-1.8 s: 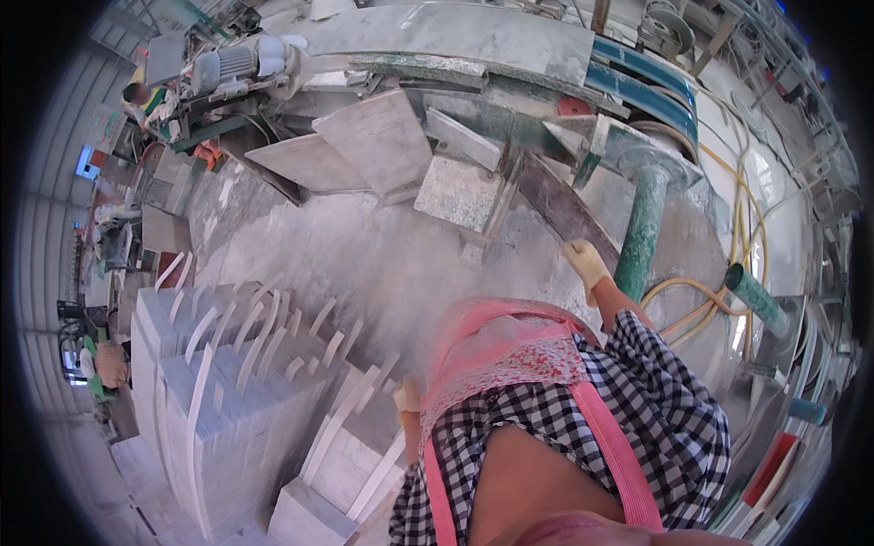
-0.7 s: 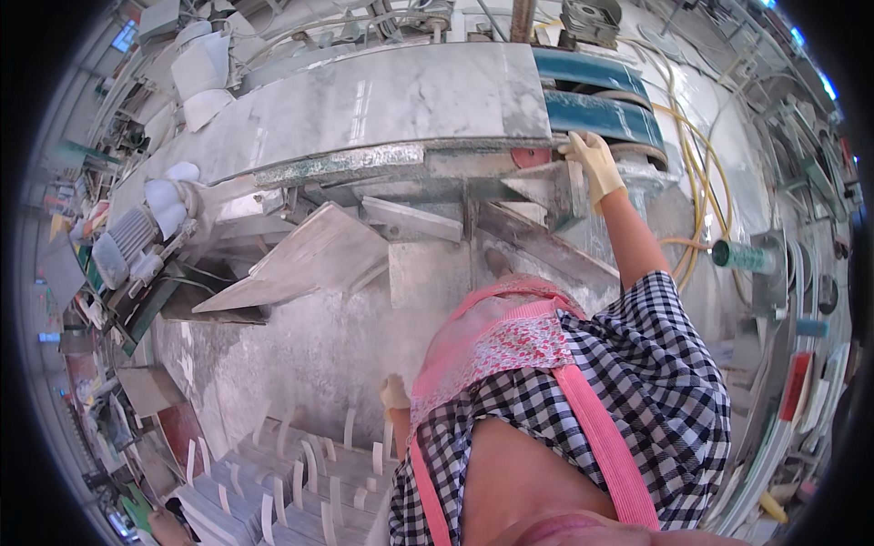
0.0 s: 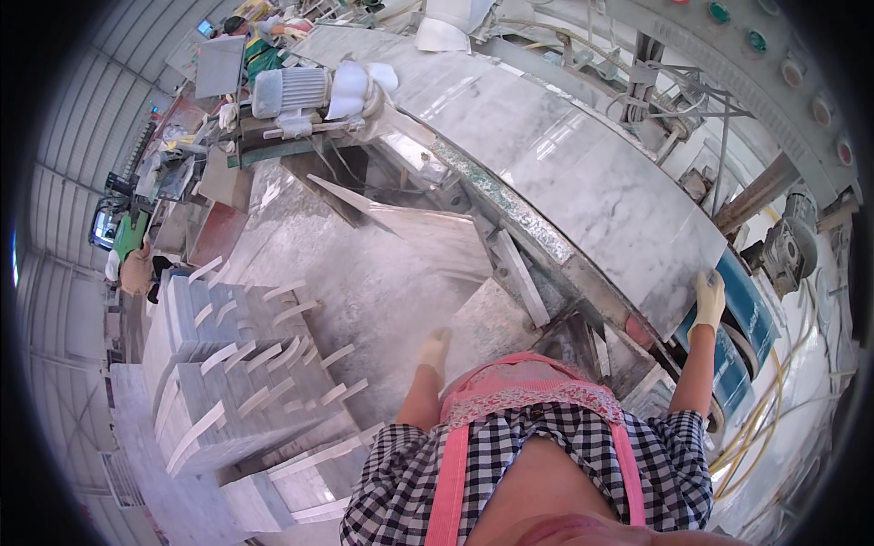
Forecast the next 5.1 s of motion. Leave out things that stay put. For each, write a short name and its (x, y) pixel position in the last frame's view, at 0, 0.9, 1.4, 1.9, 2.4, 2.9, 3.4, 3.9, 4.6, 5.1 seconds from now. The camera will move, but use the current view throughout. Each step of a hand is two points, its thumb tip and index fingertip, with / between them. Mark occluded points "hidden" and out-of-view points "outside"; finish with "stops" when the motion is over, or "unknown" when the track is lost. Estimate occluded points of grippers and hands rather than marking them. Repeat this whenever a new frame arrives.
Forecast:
stack of marble tiles: (687, 284) (685, 274) (711, 270) (733, 222) (739, 217) (719, 194) (711, 190) (719, 185) (726, 185) (726, 184)
marble tile: (653, 255) (653, 255) (653, 255) (657, 216) (670, 203) (682, 201) hidden hidden hidden hidden
marble tile: hidden hidden hidden (684, 160) (684, 160) (684, 160) (659, 170) (693, 165) hidden hidden
left hand: (448, 331)/(447, 330) (427, 308)/(428, 310) (575, 203)/(579, 203) (686, 227)/(681, 181) (696, 204)/(690, 182) (701, 180)/(694, 185) (667, 203)/(664, 153) (691, 163)/(689, 164) (634, 162)/(627, 129) (637, 120)/(638, 123)
right hand: (700, 271)/(711, 271) (686, 282)/(692, 264) (701, 282)/(710, 261) (713, 254)/(725, 236) (721, 252)/(732, 234) (706, 212)/(710, 203) (697, 215)/(714, 203) (711, 203)/(724, 201) (708, 206)/(713, 206) (705, 199)/(712, 204)

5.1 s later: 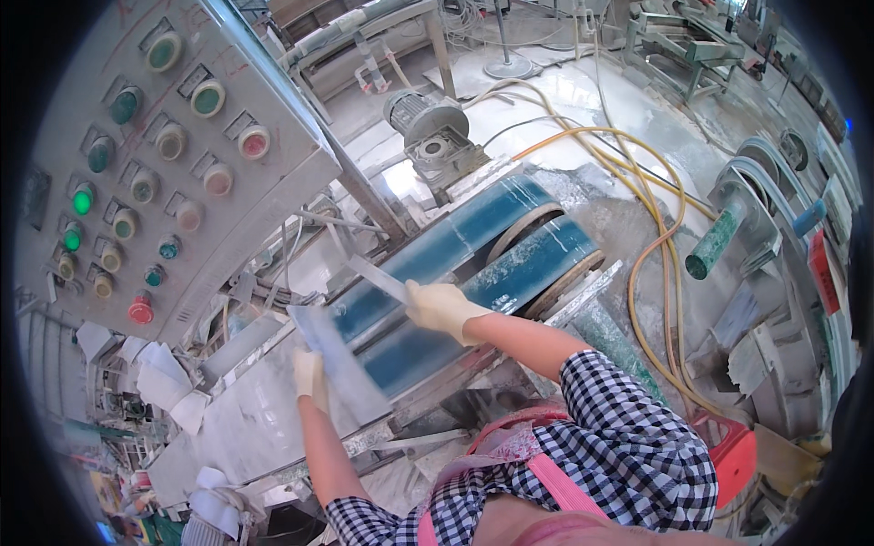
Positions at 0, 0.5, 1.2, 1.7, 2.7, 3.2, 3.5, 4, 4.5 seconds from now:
stack of marble tiles: (395, 289) (393, 289) (397, 289) (398, 296) (402, 290) (397, 284) (398, 286) (402, 319) (403, 344)
marble tile: (287, 403) (287, 403) (303, 380) (391, 314) hidden hidden hidden hidden hidden
marble tile: hidden (275, 398) (275, 398) (275, 398) (280, 386) (323, 352) hidden hidden hidden
left hand: (323, 347)/(325, 343) (350, 311)/(351, 305) (313, 365)/(306, 360) (378, 300)/(382, 296) (294, 379)/(286, 378) (378, 312)/(381, 304) (370, 289)/(360, 264) (380, 336)/(370, 315) (365, 385)/(327, 351)
right hand: (411, 309)/(416, 293) (406, 316)/(419, 291) (407, 301)/(419, 297) (401, 314)/(422, 284) (414, 304)/(429, 278) (408, 303)/(427, 274) (408, 316)/(420, 267) (423, 331)/(401, 297) (458, 318)/(425, 264)

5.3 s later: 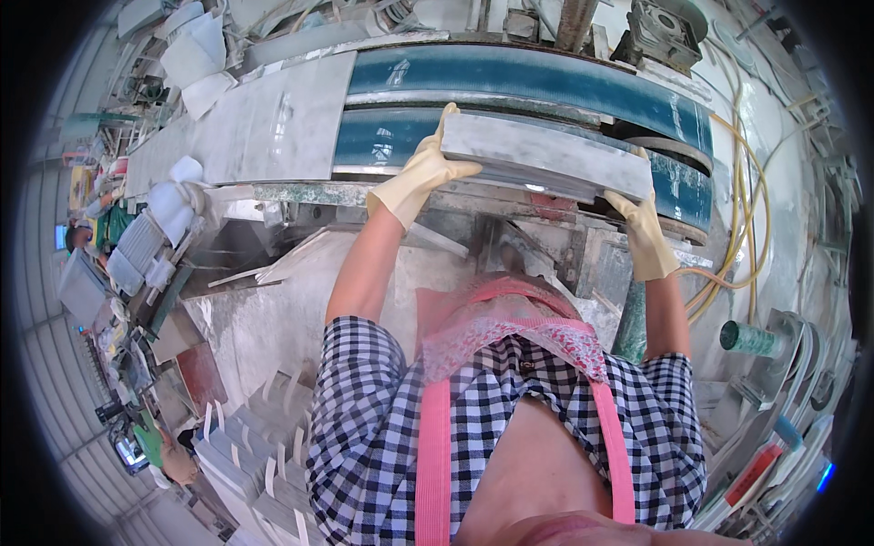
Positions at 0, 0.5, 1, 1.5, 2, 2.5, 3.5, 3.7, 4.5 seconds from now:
stack of marble tiles: (544, 156) (545, 158) (558, 152) (469, 275) (410, 446) (418, 485) (389, 513) stops
left hand: (476, 172)/(449, 105) (480, 170)/(469, 115) (484, 169)/(471, 132) (419, 336)/(408, 301) (435, 483)/(433, 469) (446, 512)/(448, 500) (415, 526)/(419, 525) (415, 516)/(422, 517) (419, 529)/(420, 522)
right hand: (606, 193)/(635, 149) (606, 194)/(627, 145) (619, 196)/(638, 162) (550, 229)/(542, 219) (385, 406)/(381, 392) (382, 461)/(384, 446) (354, 504)/(354, 500) (360, 501)/(353, 496) (345, 508)/(351, 495)

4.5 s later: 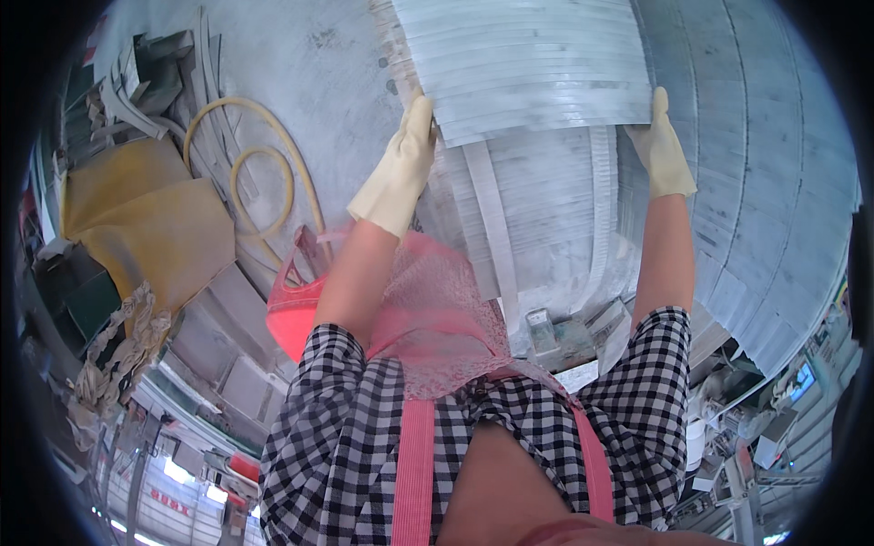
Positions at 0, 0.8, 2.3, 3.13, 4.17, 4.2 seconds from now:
stack of marble tiles: (544, 109) (525, 105) (544, 77) stops
left hand: (441, 101)/(441, 87) (440, 111)/(419, 101) (412, 195)/(405, 183) (442, 200)/(439, 183) (570, 270)/(551, 269) (572, 268)/(554, 267)
right hand: (664, 89)/(634, 87) (638, 88)/(623, 82) (558, 297)/(561, 293) (538, 347)/(541, 342) (489, 380)/(483, 373) (487, 380)/(483, 373)

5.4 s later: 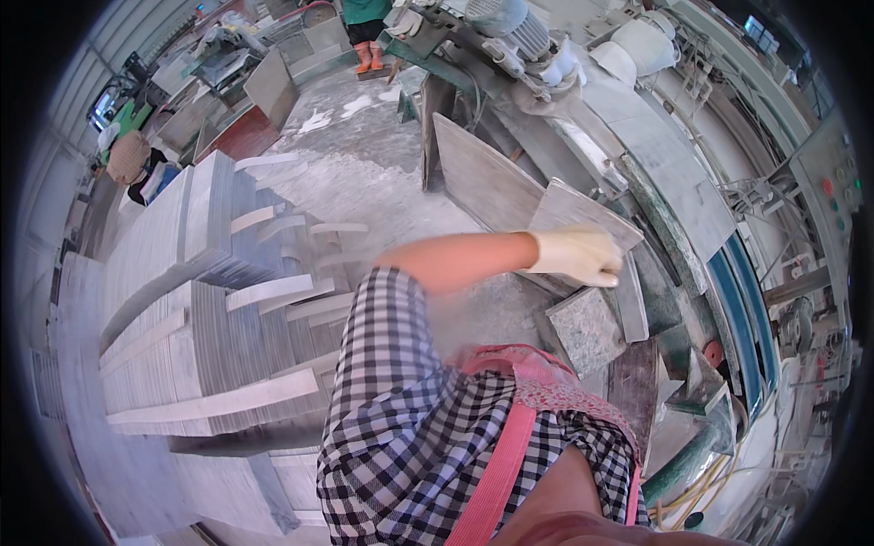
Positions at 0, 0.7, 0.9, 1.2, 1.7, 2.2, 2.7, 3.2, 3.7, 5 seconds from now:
stack of marble tiles: (710, 229) (710, 229) (710, 229) (710, 229) (710, 229) (710, 229) (710, 229) (710, 229) (710, 229) (728, 319)
left hand: (612, 282)/(600, 273) (669, 353)/(673, 337) (664, 370)/(671, 355) (667, 384)/(673, 368) (646, 452)/(660, 437) (516, 382)/(517, 373) (392, 375)/(394, 379) (443, 326)/(443, 327) (598, 301)/(603, 299) (685, 283)/(696, 265)
right hand: (609, 414)/(611, 410) (638, 386)/(639, 384) (641, 396)/(642, 393) (652, 369)/(653, 366) (651, 337)/(654, 332) (569, 473)/(573, 470) (560, 474)/(554, 475) (563, 467)/(555, 466) (563, 476)/(554, 473) (727, 327)/(725, 339)

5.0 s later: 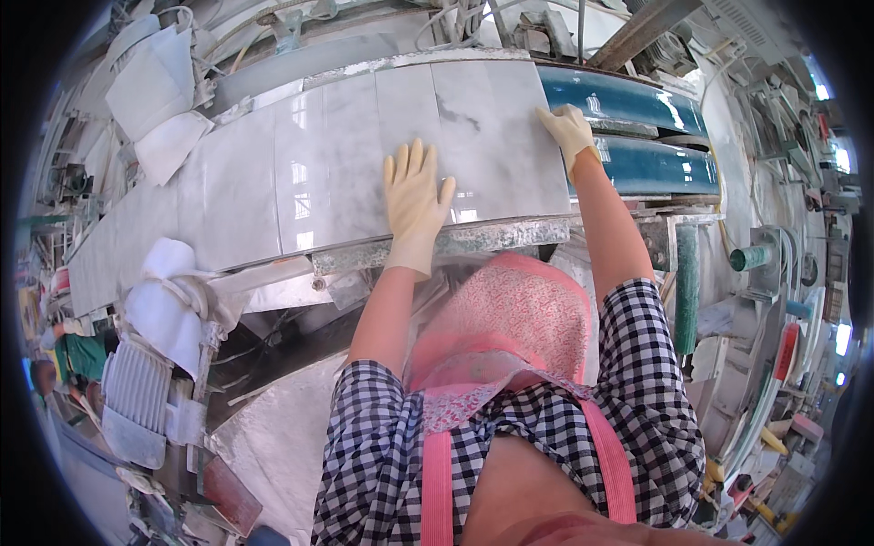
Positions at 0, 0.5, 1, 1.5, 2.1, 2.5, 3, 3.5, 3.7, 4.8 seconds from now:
stack of marble tiles: (529, 136) (513, 109) (519, 106) (521, 107) (472, 100) (476, 100) (436, 99) (432, 100) (437, 102) (441, 105)
marble tile: (468, 139) (468, 139) (470, 132) (453, 118) hidden hidden hidden hidden hidden hidden
marble tile: (408, 143) (408, 143) (408, 143) (408, 143) (417, 137) (421, 130) (426, 121) hidden hidden hidden
marble tile: (354, 156) (354, 156) (354, 156) (354, 156) (354, 156) (354, 156) (354, 156) (373, 147) (352, 136) hidden
marble tile: (302, 169) (302, 169) (302, 169) (302, 169) (302, 169) (302, 169) (302, 169) (302, 169) (302, 169) (313, 152)
left hand: (446, 177)/(428, 146) (445, 173)/(427, 142) (501, 122)/(462, 83) (460, 97)/(446, 89) (456, 116)/(421, 90) (436, 109)/(413, 93) (412, 99)/(420, 103) (396, 130)/(360, 107) (366, 118)/(360, 107) (331, 129)/(320, 119)
right hand: (535, 112)/(548, 114) (517, 139)/(525, 112) (536, 136)/(539, 119) (530, 133)/(534, 116) (483, 141)/(499, 124) (492, 146)/(505, 115) (452, 128)/(464, 111) (455, 129)/(471, 115) (459, 131)/(469, 101) (462, 126)/(481, 113)

